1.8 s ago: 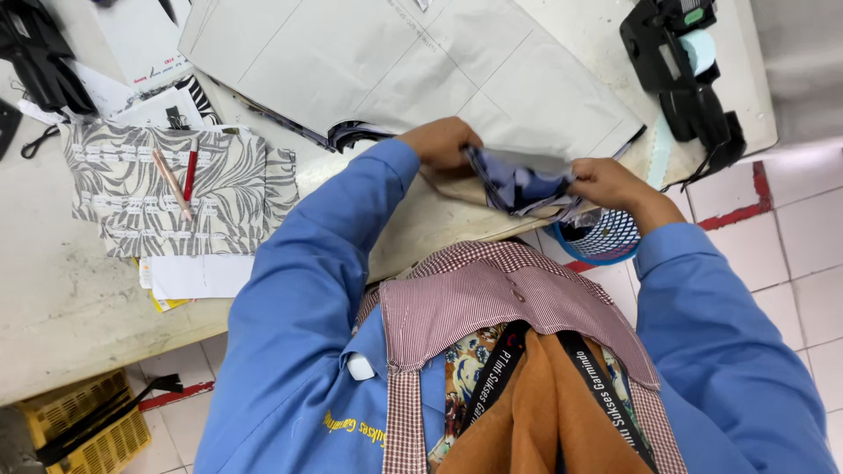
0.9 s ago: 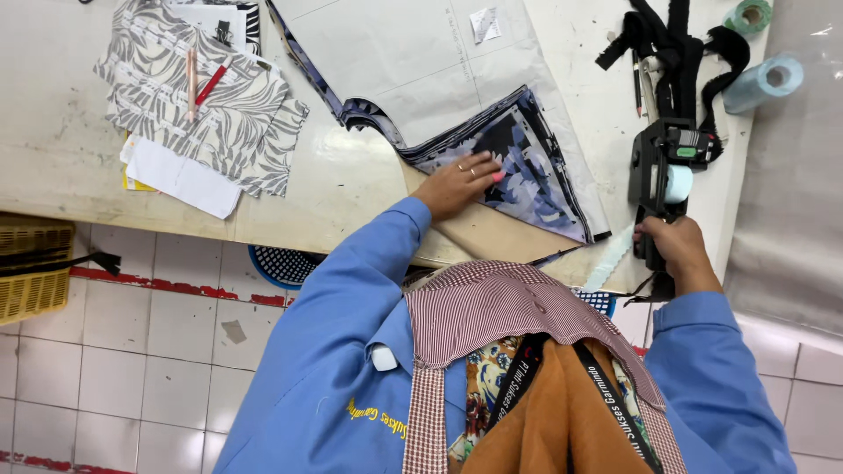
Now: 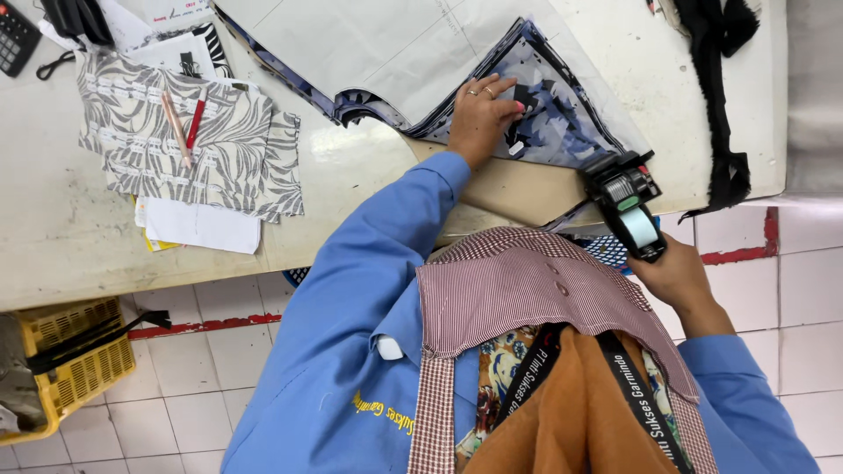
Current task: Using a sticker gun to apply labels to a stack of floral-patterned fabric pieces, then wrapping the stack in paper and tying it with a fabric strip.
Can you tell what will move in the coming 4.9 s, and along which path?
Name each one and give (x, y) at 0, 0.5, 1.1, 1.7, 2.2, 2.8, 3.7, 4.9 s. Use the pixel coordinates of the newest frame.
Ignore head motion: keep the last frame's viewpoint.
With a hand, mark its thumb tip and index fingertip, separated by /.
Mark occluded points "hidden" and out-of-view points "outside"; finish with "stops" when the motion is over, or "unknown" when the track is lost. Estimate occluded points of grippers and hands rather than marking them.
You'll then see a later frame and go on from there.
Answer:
black sticker gun: (626, 204) (562, 169) (608, 172) (574, 167) (579, 162) (631, 169) (605, 168) (560, 157)
left hand: (524, 118)/(525, 117) (506, 142)/(506, 147) (526, 189)/(524, 180) (510, 136)/(512, 123) (506, 119)/(510, 114) (509, 136)/(518, 83) (514, 106)/(510, 102) (504, 103)/(505, 96)
right hand: (631, 267)/(643, 256) (575, 233)/(583, 215) (599, 236)/(625, 232) (570, 231)/(589, 224) (574, 220)/(598, 217) (616, 232)/(635, 238) (597, 230)/(611, 231) (560, 218)/(583, 213)

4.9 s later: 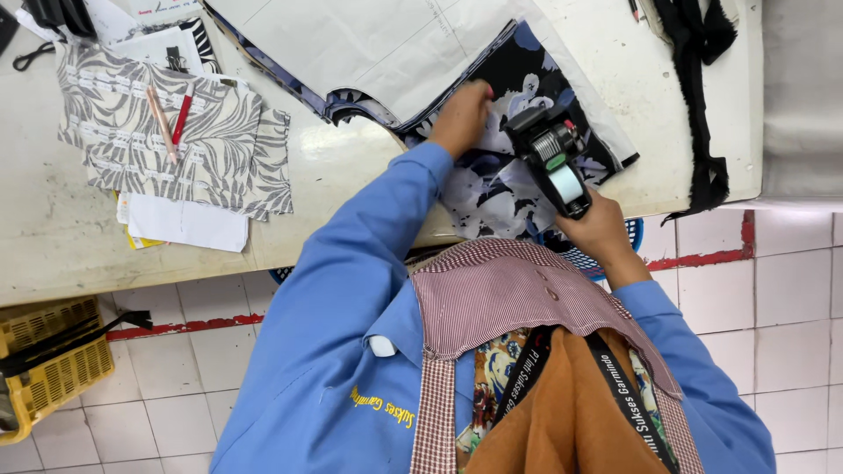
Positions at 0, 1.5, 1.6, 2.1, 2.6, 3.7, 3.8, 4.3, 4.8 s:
black sticker gun: (551, 158) (616, 166) (595, 158) (591, 181) (610, 180) (578, 191) (596, 188) (577, 191) (569, 190)
floral fabric stack with paper pattern on top: (441, 76) (447, 58) stops
left hand: (497, 103)/(498, 96) (523, 204)/(517, 186) (519, 200)/(520, 185) (511, 106)/(506, 111) (502, 204)/(498, 194) (503, 101)/(503, 102) (506, 126)/(504, 122) (498, 107)/(496, 107) (489, 110)/(490, 104)
right hand: (550, 218)/(572, 214) (608, 230)/(630, 233) (591, 219)/(611, 220) (595, 243)/(617, 240) (601, 239)/(623, 242) (582, 250)/(602, 246) (598, 248)/(619, 252) (586, 252)/(604, 247) (575, 249)/(595, 244)

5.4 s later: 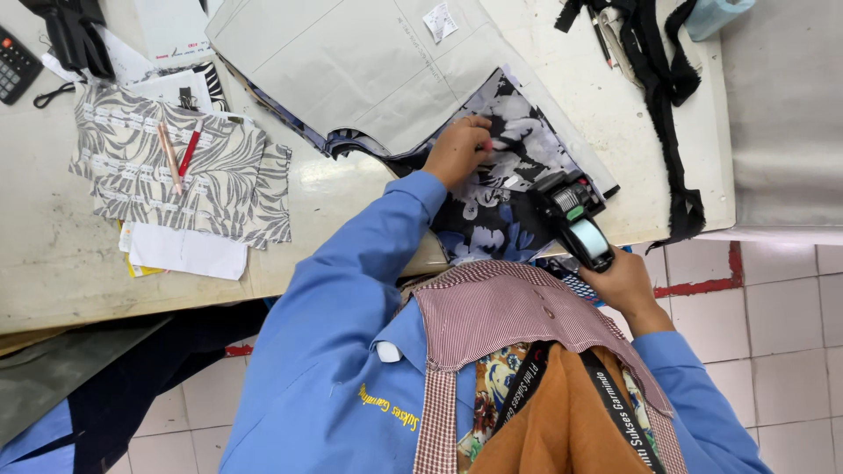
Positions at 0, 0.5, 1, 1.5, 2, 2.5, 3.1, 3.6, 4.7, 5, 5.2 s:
black sticker gun: (574, 217) (592, 208) (560, 225) (540, 212) (536, 203) (538, 199) (542, 209) (566, 191) (579, 201) (533, 199) (569, 225)
left hand: (489, 159)/(486, 159) (487, 235)/(484, 222) (486, 141)/(482, 148) (479, 142)/(476, 138) (483, 141)/(481, 131) (480, 138)/(478, 128) (478, 139)/(476, 138) (484, 136)/(480, 136) (490, 237)/(487, 223) (481, 120)/(478, 121) (473, 117)/(479, 122)
right hand: (578, 274)/(598, 275) (583, 266)/(603, 270) (569, 283)/(586, 274) (549, 269)/(568, 262) (547, 261)/(565, 259) (547, 259)/(565, 254) (555, 262)/(570, 255) (567, 253)/(586, 252) (591, 261)/(600, 257) (551, 256)/(558, 242) (587, 281)/(600, 283)

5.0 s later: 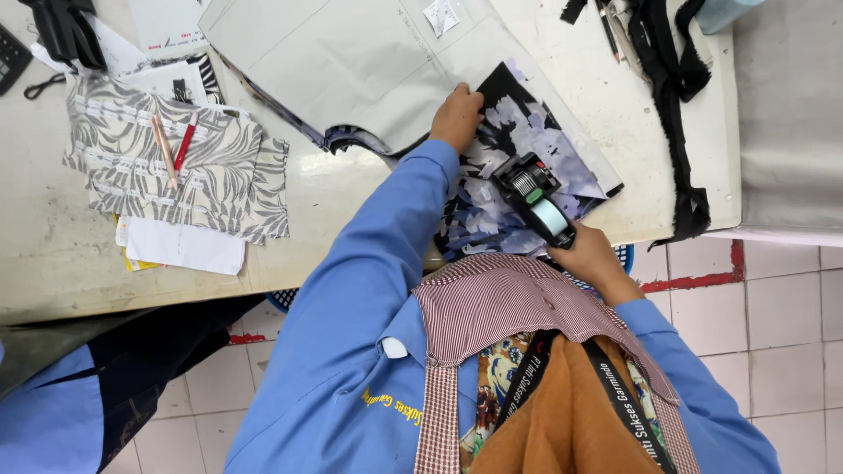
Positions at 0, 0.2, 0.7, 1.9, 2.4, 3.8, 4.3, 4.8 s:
black sticker gun: (533, 198) (570, 224) (564, 187) (574, 188) (587, 212) (607, 205) (613, 203) (614, 202)
left hand: (481, 117)/(478, 118) (473, 114)/(478, 120) (498, 173)/(498, 165) (485, 239)/(482, 222) (489, 209)/(489, 198) (491, 176)/(502, 168) (483, 108)/(489, 111) (499, 107)/(493, 106)
right hand: (550, 257)/(558, 242) (586, 282)/(600, 283) (562, 251)/(583, 249) (568, 253)/(589, 253) (590, 273)/(612, 274) (600, 265)/(621, 271) (609, 263)/(622, 264) (614, 262)/(630, 266)

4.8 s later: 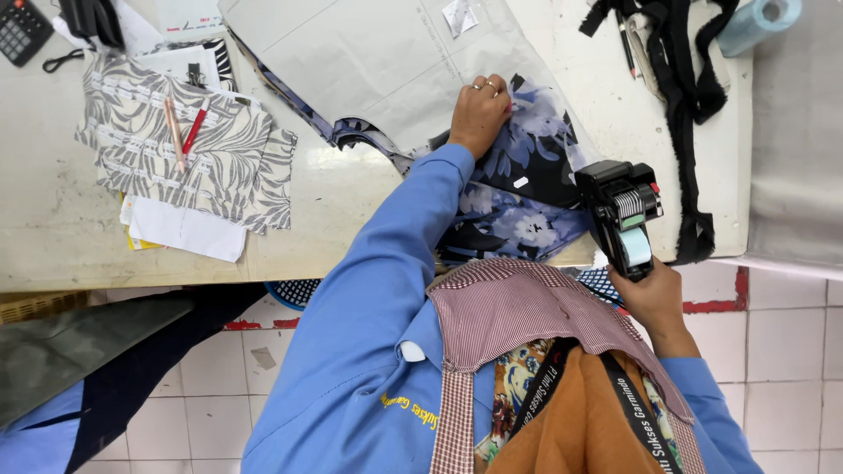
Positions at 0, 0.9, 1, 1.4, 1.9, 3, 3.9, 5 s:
black sticker gun: (619, 216) (558, 179) (553, 182) (582, 182) (615, 178) (641, 119) stops
floral fabric stack with paper pattern on top: (439, 95) (447, 112) (443, 117) (443, 122) (437, 114) (439, 114) (432, 62) (463, 78)
left hand: (511, 110)/(505, 109) (480, 267)/(489, 254) (480, 269)/(489, 256) (483, 263)/(493, 248) (513, 166)/(517, 172) (508, 171)/(504, 135) (522, 199)/(528, 184) (495, 170)/(496, 128)
right hand: (613, 277)/(629, 283) (579, 237)/(600, 233) (575, 237)/(596, 233) (595, 241)/(615, 239) (616, 245)/(612, 230) (517, 207)/(522, 185) (546, 121)/(545, 119) (746, 321)/(758, 312)

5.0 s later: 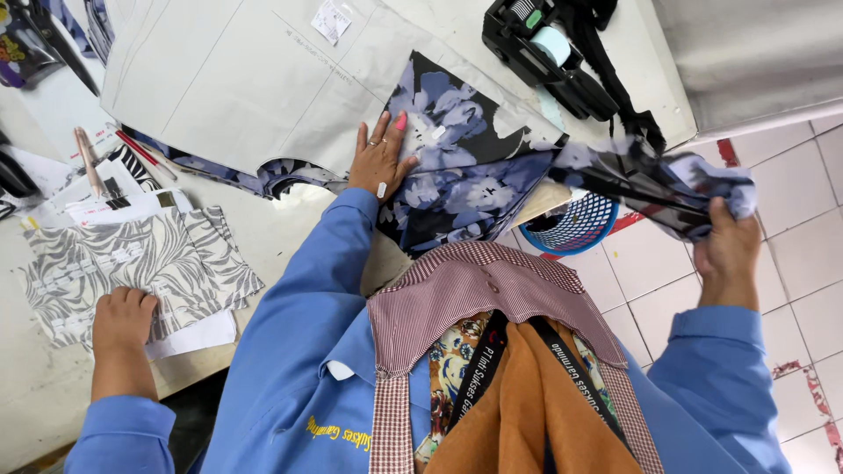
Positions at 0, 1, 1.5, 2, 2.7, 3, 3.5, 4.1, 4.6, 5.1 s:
floral fabric stack with paper pattern on top: (329, 105) (326, 120) (326, 120) (326, 120) (331, 146) (300, 134) (237, 85) (237, 85) (279, 121) (268, 151)
floral fabric strip: (659, 184) (588, 182) (612, 170) (748, 155) hidden hidden hidden hidden hidden hidden
small white paper tag: (331, 21) (331, 21) (331, 21) (331, 21) (331, 21) (331, 21) (329, 34) outside stops
left hand: (421, 163)/(405, 122) (601, 119)/(655, 111) (699, 157)/(662, 91) (692, 159)/(690, 138) (383, 199)/(370, 165) (364, 215)/(367, 207) (296, 128)/(263, 68) (290, 134)/(259, 80) (307, 170)/(317, 128) (295, 162)/(297, 138)
right hand: (714, 205)/(722, 192) (594, 223)/(599, 232) (645, 224)/(642, 217) unknown

